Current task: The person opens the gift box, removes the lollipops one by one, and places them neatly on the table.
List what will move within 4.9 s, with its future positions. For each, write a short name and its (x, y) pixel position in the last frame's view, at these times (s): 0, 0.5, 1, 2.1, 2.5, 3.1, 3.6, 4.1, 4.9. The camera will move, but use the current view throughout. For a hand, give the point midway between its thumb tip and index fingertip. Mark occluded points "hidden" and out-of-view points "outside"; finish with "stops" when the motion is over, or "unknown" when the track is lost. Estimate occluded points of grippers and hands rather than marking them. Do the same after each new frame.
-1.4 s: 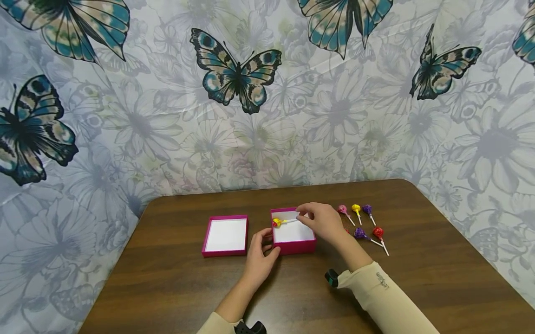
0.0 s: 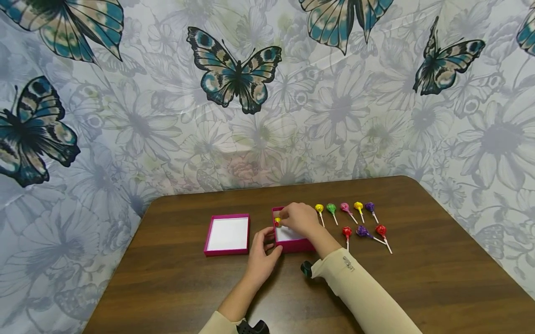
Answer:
yellow and red wrapped lollipop: (278, 222) (278, 226) (278, 228) (281, 214) (287, 208) (307, 201) (324, 207) (327, 224) (329, 232)
right hand: (279, 221) (276, 225) (275, 228) (279, 214) (285, 206) (306, 199) (324, 207) (327, 221) (329, 231)

